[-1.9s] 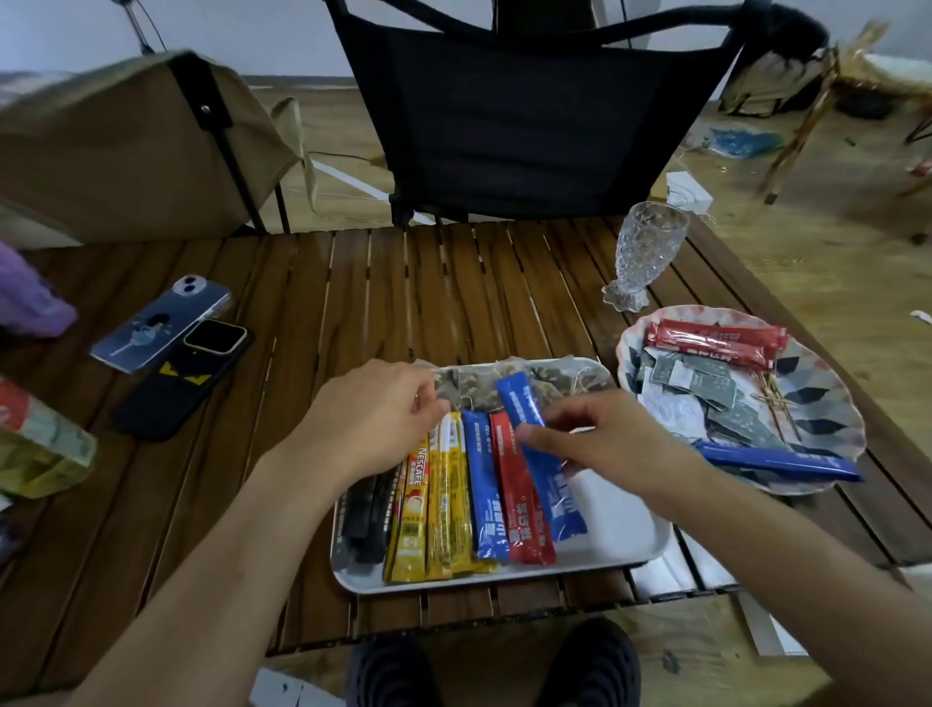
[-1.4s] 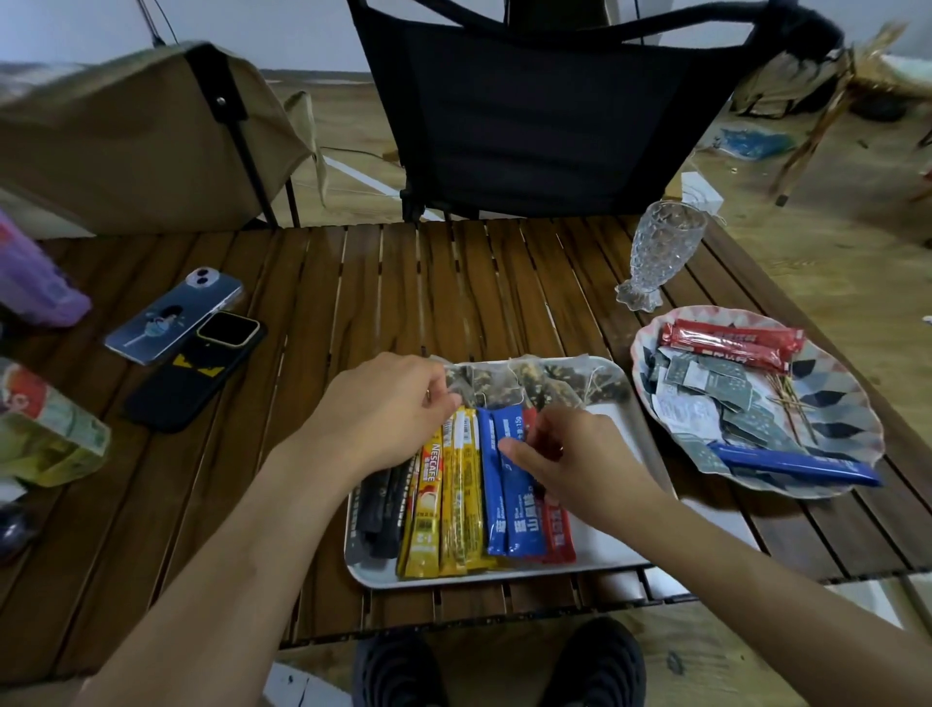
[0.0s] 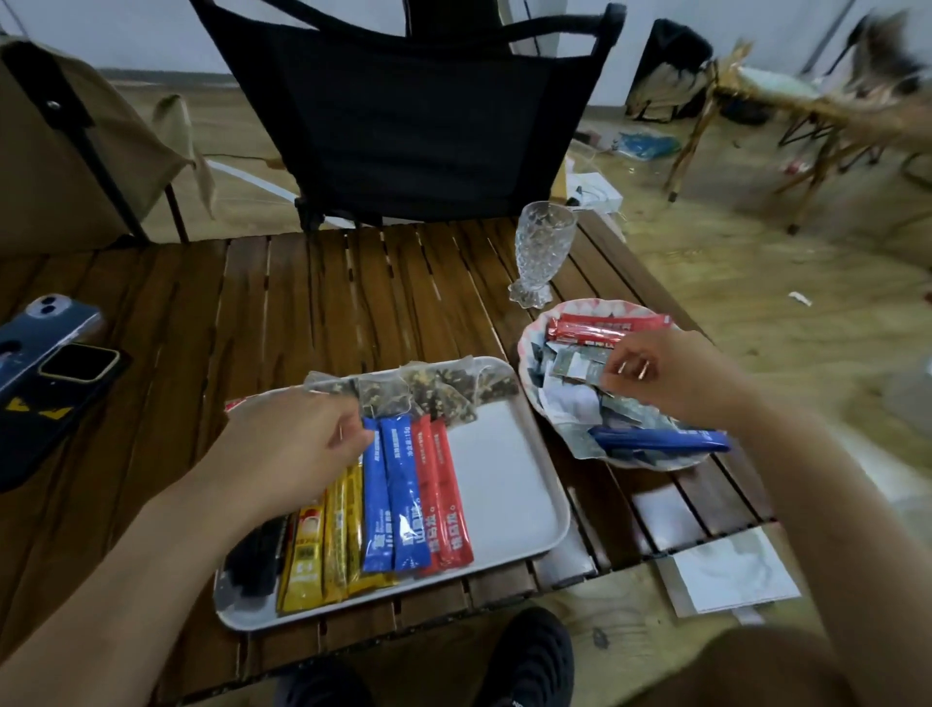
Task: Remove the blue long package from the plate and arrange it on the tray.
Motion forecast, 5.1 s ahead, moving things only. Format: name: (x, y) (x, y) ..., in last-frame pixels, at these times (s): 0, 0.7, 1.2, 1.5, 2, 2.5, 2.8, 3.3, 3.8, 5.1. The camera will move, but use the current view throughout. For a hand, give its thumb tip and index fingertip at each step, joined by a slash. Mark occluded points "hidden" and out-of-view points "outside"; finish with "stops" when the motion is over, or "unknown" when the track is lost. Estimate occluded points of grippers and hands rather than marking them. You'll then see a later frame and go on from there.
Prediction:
blue stick packet: (660, 440) (684, 433) (553, 406) (497, 447) (351, 501) (272, 506) (274, 506) (270, 508) (274, 525) (291, 537)
left hand: (379, 425)/(356, 439) (386, 427)/(361, 440) (373, 423)/(347, 438) (365, 419)/(339, 437) (295, 421)/(275, 440) (288, 452)/(267, 468) (310, 478)/(271, 482) (306, 476)/(268, 485) (309, 498)/(287, 507) (404, 403)/(372, 422)
right hand: (602, 385)/(611, 385) (666, 449)/(654, 432) (518, 408)/(519, 402) (473, 431)/(479, 418) (354, 468)/(365, 474) (322, 457)/(333, 451) (396, 470)/(416, 460) (408, 494)/(434, 482) (408, 496)/(432, 483) (511, 368)/(538, 396)

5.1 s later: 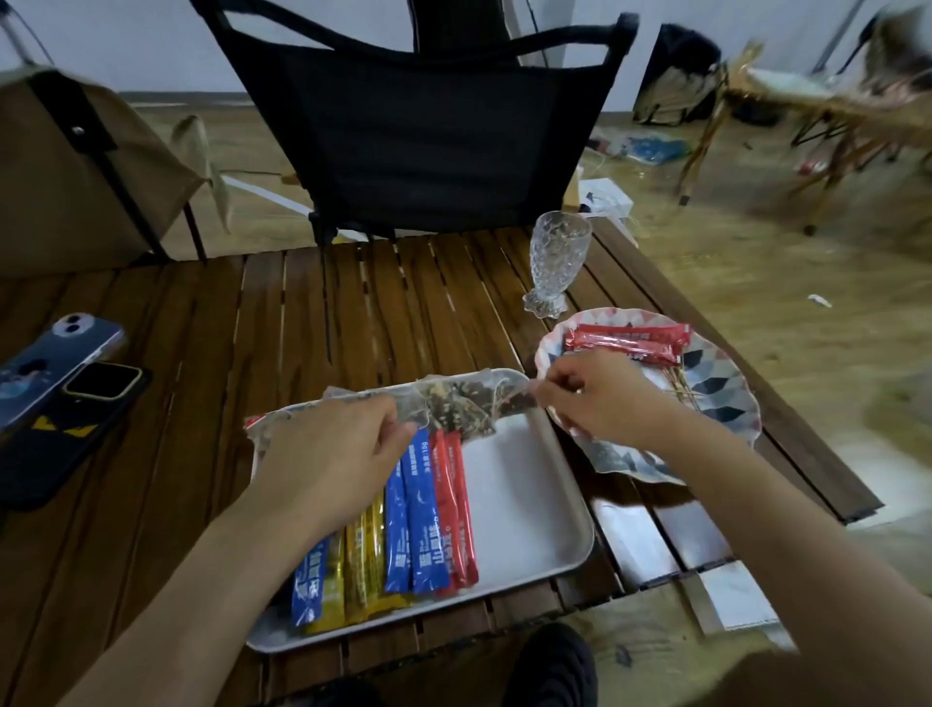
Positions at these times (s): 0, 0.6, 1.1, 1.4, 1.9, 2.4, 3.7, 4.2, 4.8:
dark red stick packet: (632, 334) (630, 334) (633, 317) (565, 381) (505, 512) (477, 509) stops
red stick packet: (622, 347) (622, 347) (622, 347) (622, 347) (622, 347) (622, 347) (624, 339) (631, 347) (668, 324)
black stick packet: hidden hidden (610, 351) (610, 351) (610, 351) (610, 351) (610, 351) (621, 351) (633, 364)
left hand: (423, 419)/(391, 438) (415, 411)/(385, 428) (401, 404)/(373, 425) (393, 400)/(365, 425) (379, 400)/(357, 421) (379, 401)/(352, 426) (396, 416)/(367, 436) (397, 418)/(366, 437) (387, 414)/(359, 437)
right hand: (530, 381)/(558, 410) (616, 363)/(619, 336) (643, 317)/(633, 328) (560, 360)/(548, 369) (497, 491)/(510, 490) (476, 492)/(494, 488) (636, 350)/(634, 331) (631, 361)/(634, 354) (658, 332)/(659, 318)

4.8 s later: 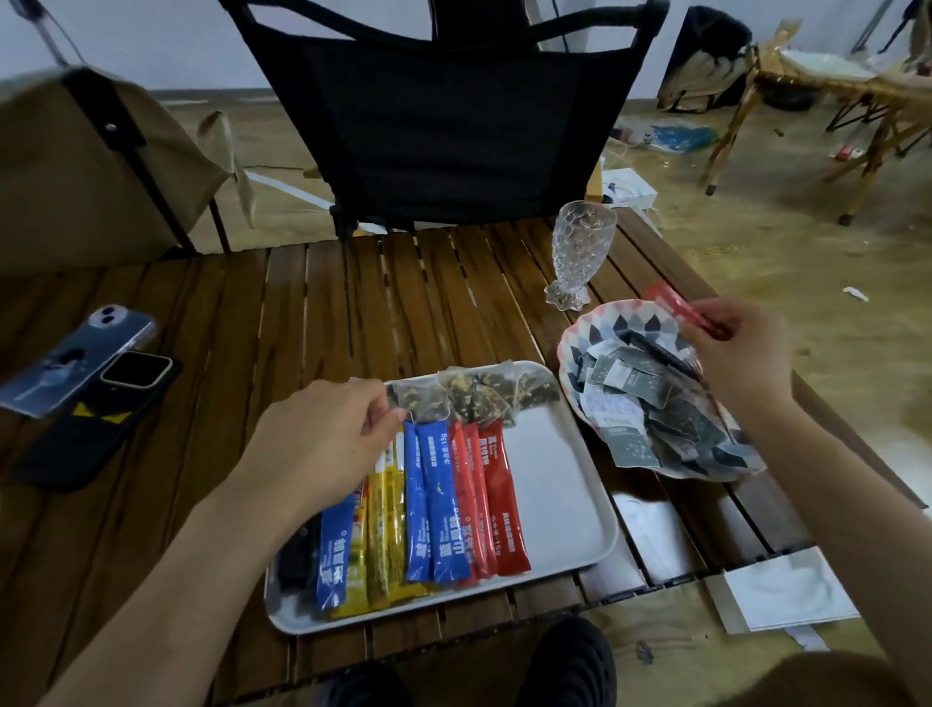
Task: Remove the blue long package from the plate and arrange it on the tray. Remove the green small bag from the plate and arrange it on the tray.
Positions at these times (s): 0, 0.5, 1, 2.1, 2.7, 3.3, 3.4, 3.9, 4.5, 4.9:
red stick packet: (696, 316) (547, 382) (499, 490) (480, 496) stops
black stick packet: (661, 354) (661, 354) (661, 354) (661, 354) (652, 344) (659, 331) (611, 336) (395, 441) (265, 522) (296, 554)
left hand: (409, 405)/(382, 427) (398, 402)/(371, 424) (392, 402)/(367, 425) (396, 409)/(368, 429) (426, 410)/(399, 432) (428, 405)/(398, 422) (425, 397)/(404, 410) (386, 369)/(388, 380) (311, 431)/(305, 439) (317, 429)/(299, 438)
right hand: (685, 324)/(687, 310) (531, 367)/(545, 384) (491, 469)/(512, 470) (500, 440)/(519, 454) (666, 340)/(662, 343) (660, 335)/(658, 333) (612, 331)/(619, 344) (418, 429)/(434, 434) (425, 462)/(428, 453) (448, 451)/(455, 452)

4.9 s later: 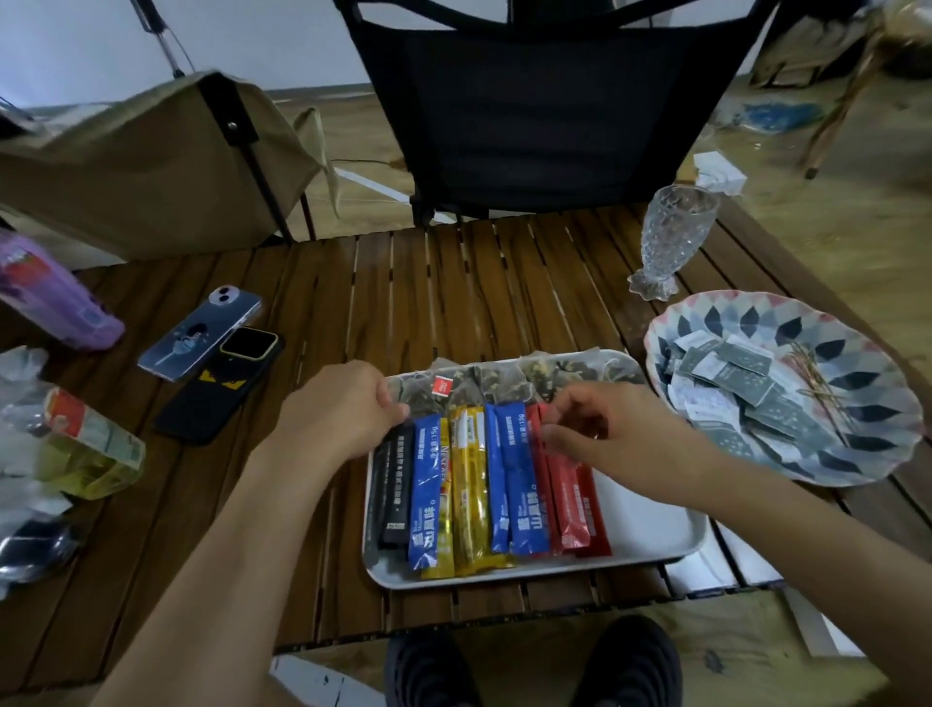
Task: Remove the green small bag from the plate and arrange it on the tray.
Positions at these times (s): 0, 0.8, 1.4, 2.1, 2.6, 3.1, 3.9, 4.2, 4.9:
small green sachet: hidden (789, 350) (827, 335) (645, 430) (670, 418) stops
small green sachet: hidden hidden hidden hidden hidden (778, 371) (639, 438) (624, 445) (611, 429)
left hand: (411, 403)/(394, 411) (517, 393)/(493, 405) (505, 386)/(486, 400) (496, 386)/(476, 403) stops
right hand: (540, 431)/(547, 432) (725, 358)/(759, 335) (693, 357)/(688, 353) (623, 446)/(621, 422) (693, 360)/(701, 344) (757, 357)/(768, 361) (642, 420)/(642, 432) (628, 433)/(635, 446) (686, 356)/(691, 366)

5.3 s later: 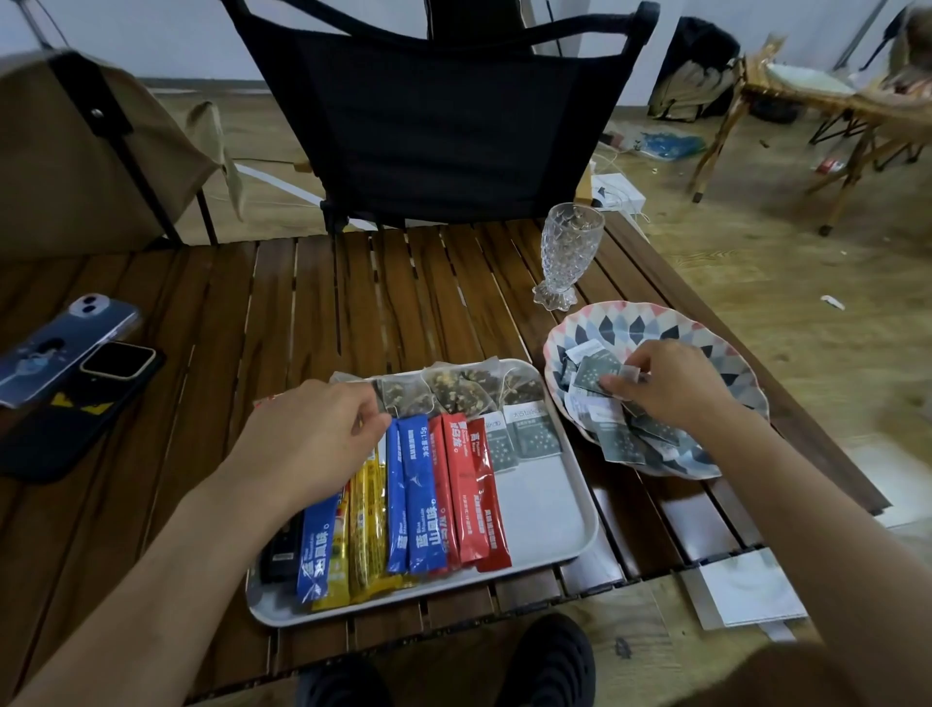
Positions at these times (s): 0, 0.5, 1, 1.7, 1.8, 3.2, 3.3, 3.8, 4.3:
small green sachet: (601, 373) (568, 390) (514, 491) (516, 503) (510, 507) (503, 487) stops
small green sachet: hidden hidden hidden hidden hidden (570, 411) (543, 425) (545, 432) (522, 523)
right hand: (600, 378)/(631, 379) (581, 374)/(559, 365) (510, 466)/(506, 443) (500, 478)/(509, 467) (505, 474)/(501, 471) (570, 401)/(580, 402) (551, 417)/(555, 414) (545, 463)/(547, 422) (524, 520)/(544, 518)

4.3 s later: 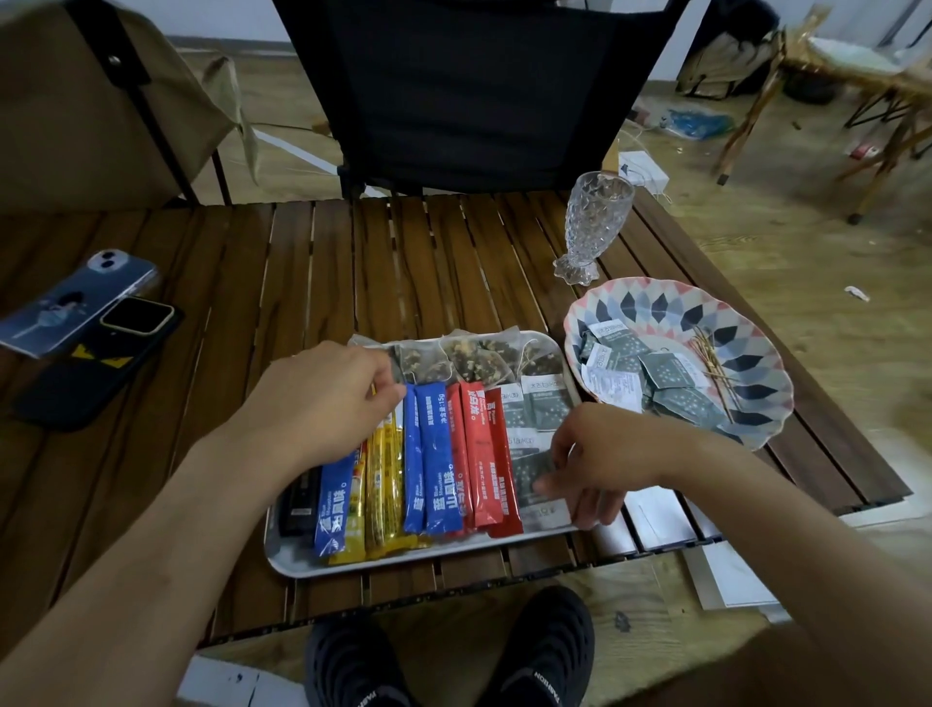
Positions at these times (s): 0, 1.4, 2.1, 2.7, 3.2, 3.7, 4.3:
small green sachet: (615, 388) (619, 378) (551, 448) (567, 452) (568, 442) stops
small green sachet: hidden hidden hidden hidden hidden (617, 364) (567, 464)
right hand: (540, 488)/(559, 488) (620, 369)/(639, 363) (593, 426)/(571, 415) (561, 449)/(547, 420) (596, 374)/(592, 366) (615, 370)/(616, 350) (580, 447)/(571, 432)

